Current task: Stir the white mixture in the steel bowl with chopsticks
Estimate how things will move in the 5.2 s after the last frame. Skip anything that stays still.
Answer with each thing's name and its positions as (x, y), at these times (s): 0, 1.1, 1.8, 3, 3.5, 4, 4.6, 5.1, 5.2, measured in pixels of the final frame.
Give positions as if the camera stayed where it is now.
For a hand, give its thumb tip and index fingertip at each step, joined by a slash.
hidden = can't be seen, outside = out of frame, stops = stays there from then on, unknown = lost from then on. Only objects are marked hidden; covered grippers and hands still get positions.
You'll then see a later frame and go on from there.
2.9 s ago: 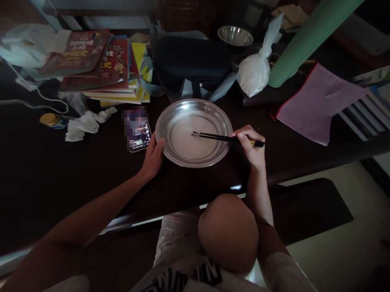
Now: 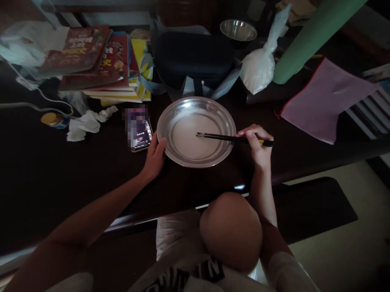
pair of black chopsticks: (235, 139) (236, 142) (234, 144) (229, 139) (236, 143) (227, 141) (231, 142) (233, 138) (236, 143)

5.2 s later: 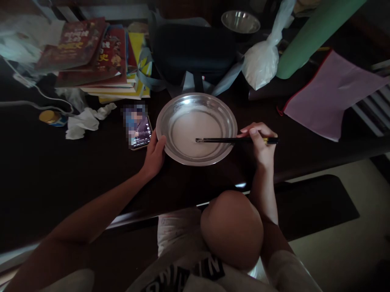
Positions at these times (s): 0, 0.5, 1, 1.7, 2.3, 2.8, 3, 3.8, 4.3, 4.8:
pair of black chopsticks: (237, 140) (228, 138) (238, 140) (236, 141) (236, 138) (229, 140) (236, 139) (230, 140) (235, 137) (229, 140)

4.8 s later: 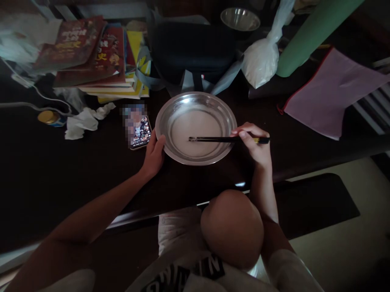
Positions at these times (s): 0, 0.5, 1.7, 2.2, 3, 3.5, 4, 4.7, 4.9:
pair of black chopsticks: (229, 140) (235, 136) (229, 136) (235, 140) (227, 136) (237, 139) (229, 136) (230, 135) (234, 140)
right hand: (240, 132)/(234, 134) (245, 129)/(238, 130) (241, 131)/(236, 131) (245, 128)/(239, 129) (241, 130)/(235, 131) (246, 127)/(239, 128) stops

